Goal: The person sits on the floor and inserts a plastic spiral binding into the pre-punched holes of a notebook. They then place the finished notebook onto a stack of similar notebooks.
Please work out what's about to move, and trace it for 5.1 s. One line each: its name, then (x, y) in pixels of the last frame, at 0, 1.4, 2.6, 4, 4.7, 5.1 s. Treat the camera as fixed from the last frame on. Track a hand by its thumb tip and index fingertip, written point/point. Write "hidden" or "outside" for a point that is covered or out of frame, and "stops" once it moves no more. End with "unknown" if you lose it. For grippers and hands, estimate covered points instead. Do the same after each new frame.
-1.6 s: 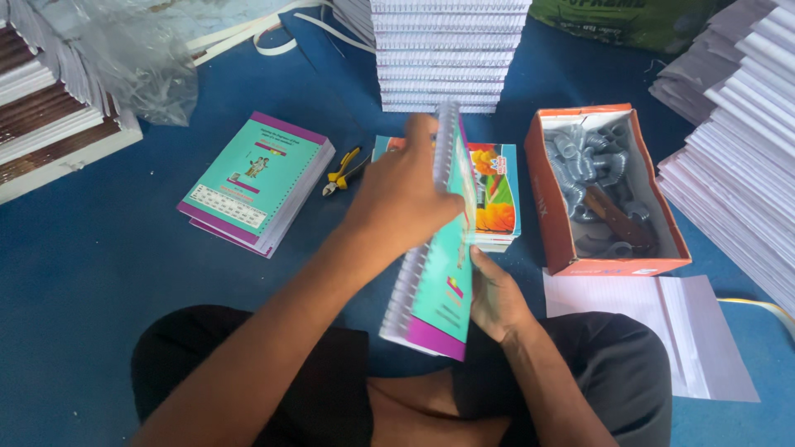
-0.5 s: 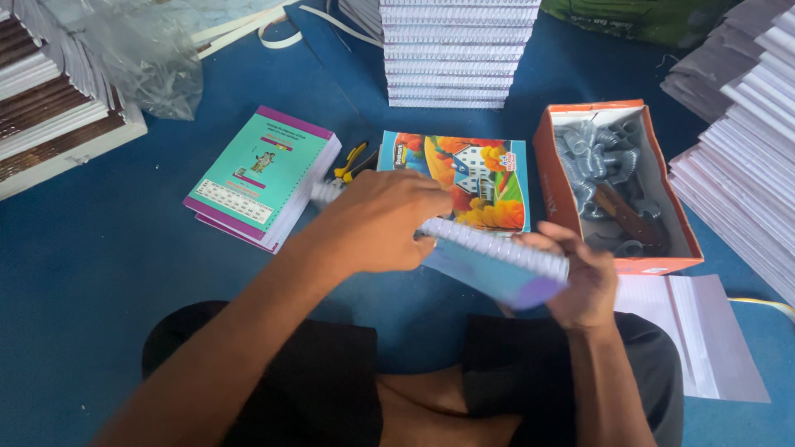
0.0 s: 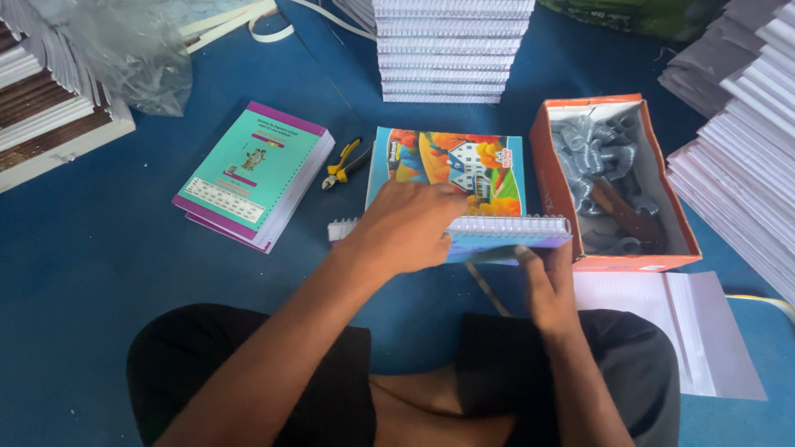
teal and purple spiral-bound notebook: (457, 238) (448, 234) (431, 224) (431, 225) (430, 227) (429, 231)
left hand: (443, 237)/(453, 216) (379, 226)/(367, 205) (528, 220)/(533, 188) (525, 221)/(537, 213) (530, 220)/(537, 197) (533, 224)/(526, 212)
right hand: (525, 252)/(536, 221) (514, 230)/(530, 205) (532, 229)/(541, 191) (544, 217)/(531, 206) (549, 208)/(533, 203) (548, 207)/(539, 207)

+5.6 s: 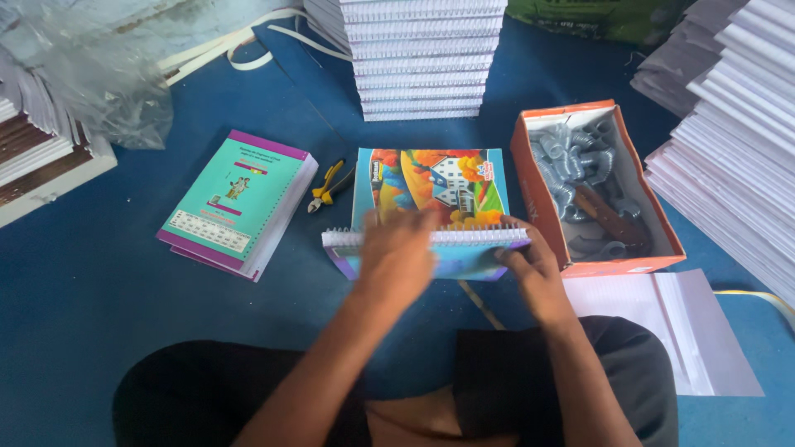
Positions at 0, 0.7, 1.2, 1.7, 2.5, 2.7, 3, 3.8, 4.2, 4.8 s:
teal and purple spiral-bound notebook: (432, 251) (426, 248) (427, 250) (447, 198) (455, 180) (457, 180) (457, 188) (465, 145) (408, 151) (409, 182)
left hand: (433, 255)/(432, 218) (363, 248)/(350, 229) (362, 257)/(352, 235) (372, 195)/(364, 168) (388, 192)/(374, 161) (412, 149)/(394, 108) (471, 171)/(475, 149) (423, 116)/(414, 103) (349, 178)/(344, 157) (364, 197)/(356, 169)
right hand: (502, 254)/(503, 222) (482, 249)/(498, 227) (481, 259)/(492, 237) (522, 202)/(535, 175) (509, 199)/(516, 177) (507, 203)/(512, 182) (510, 204)/(514, 183) (485, 205)/(476, 187) (470, 166)/(470, 152) (450, 173)/(450, 146)

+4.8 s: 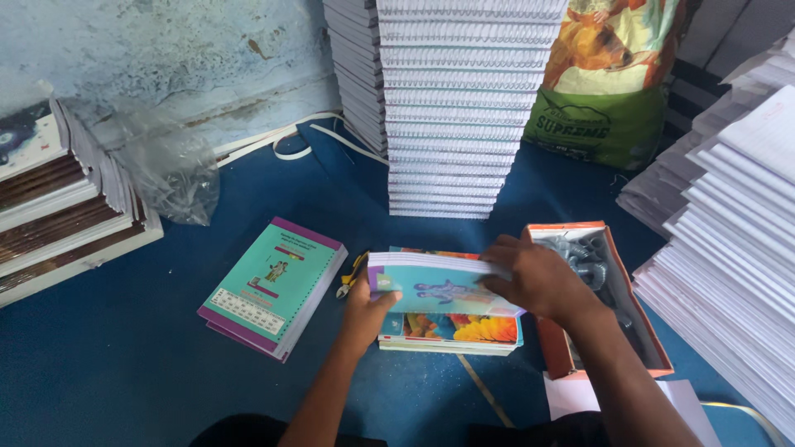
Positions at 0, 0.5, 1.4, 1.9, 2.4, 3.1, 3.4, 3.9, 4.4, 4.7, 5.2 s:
teal and purple spiral-bound notebook: (445, 286) (461, 284) (458, 274) (472, 248) (498, 67) outside outside outside outside outside outside
left hand: (400, 293)/(393, 266) (400, 293)/(394, 267) (388, 301)/(381, 280) (393, 277)/(383, 253) (389, 129)/(389, 96) outside outside outside outside outside outside
right hand: (486, 286)/(485, 261) (529, 292)/(529, 267) (517, 311)/(509, 299) (534, 295)/(527, 276) (574, 162)/(563, 143) outside outside outside outside outside outside

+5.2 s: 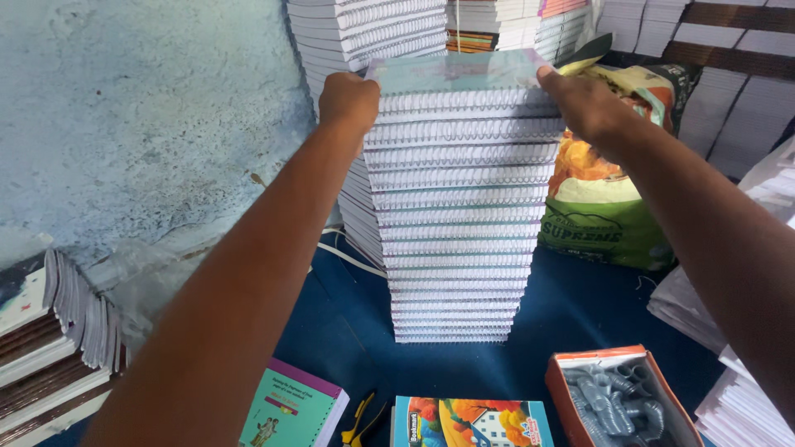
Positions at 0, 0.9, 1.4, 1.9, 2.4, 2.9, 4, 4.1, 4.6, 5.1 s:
teal and purple unbound punched notebook: (286, 417) (286, 417) (286, 417) (286, 417) (286, 417) (286, 417) (286, 417) (286, 417) (265, 424) (261, 427)
left hand: (374, 87)/(375, 97) (356, 148)/(328, 134) (396, 358)/(383, 331) outside outside outside/(287, 433) outside/(289, 434) outside/(288, 434) outside/(288, 441) outside/(284, 439)
right hand: (545, 68)/(554, 96) (595, 107)/(576, 107) (584, 305)/(551, 299) (513, 434)/(490, 436) outside outside outside outside outside (337, 436)/(346, 417)

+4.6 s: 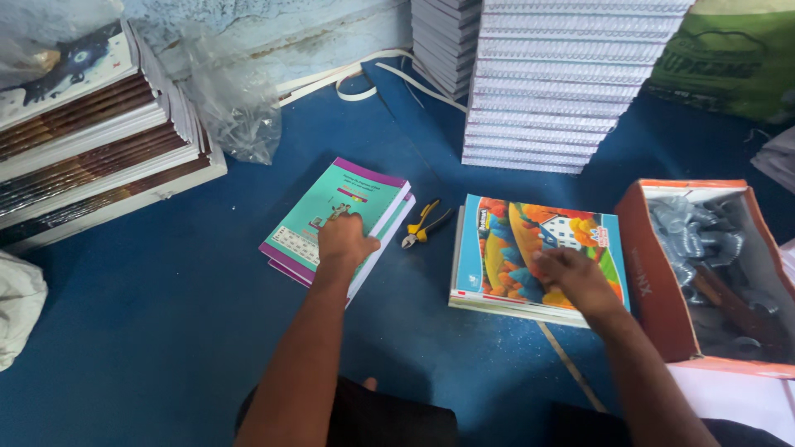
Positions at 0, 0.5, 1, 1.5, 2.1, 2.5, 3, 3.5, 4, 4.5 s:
teal and purple unbound punched notebook: (335, 219) (332, 219) (333, 216) (335, 216) (335, 217) (330, 215) (331, 176) (364, 175) (403, 194) (522, 244)
left hand: (376, 244)/(358, 232) (371, 240)/(355, 229) (373, 237)/(356, 228) (372, 237)/(357, 228) (380, 245)/(362, 221) (360, 219)/(353, 199) (335, 178)/(320, 155) (336, 181)/(340, 171) (364, 202)/(351, 188) (346, 191)/(430, 223)
right hand: (535, 256)/(537, 260) (404, 230)/(411, 220) (391, 217)/(408, 194) (385, 213)/(386, 201) (387, 207)/(401, 199) (373, 192)/(409, 178) (393, 222)/(388, 215) (389, 237)/(365, 238) (444, 242)/(448, 224) (588, 271)/(578, 248)

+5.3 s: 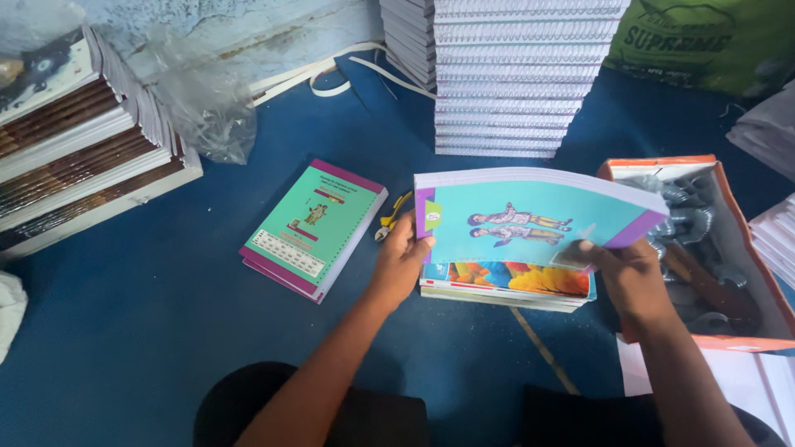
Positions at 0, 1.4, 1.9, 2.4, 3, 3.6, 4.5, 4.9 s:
teal and purple unbound punched notebook: (532, 223) (529, 226) (541, 226) (544, 226) (539, 225) (524, 229) (548, 207) (566, 214)
left hand: (433, 241)/(431, 211) (451, 232)/(430, 208) (458, 231)/(439, 206) (462, 234)/(442, 204) (462, 233)/(452, 214) (461, 232)/(452, 211) (471, 223)/(470, 201) (481, 231)/(475, 211)
right hand: (583, 246)/(580, 234) (598, 245)/(597, 217) (611, 244)/(611, 219) (612, 248)/(608, 223) (663, 201)/(678, 142) (528, 217)/(524, 194) (601, 218)/(595, 193) (593, 238)/(597, 207)

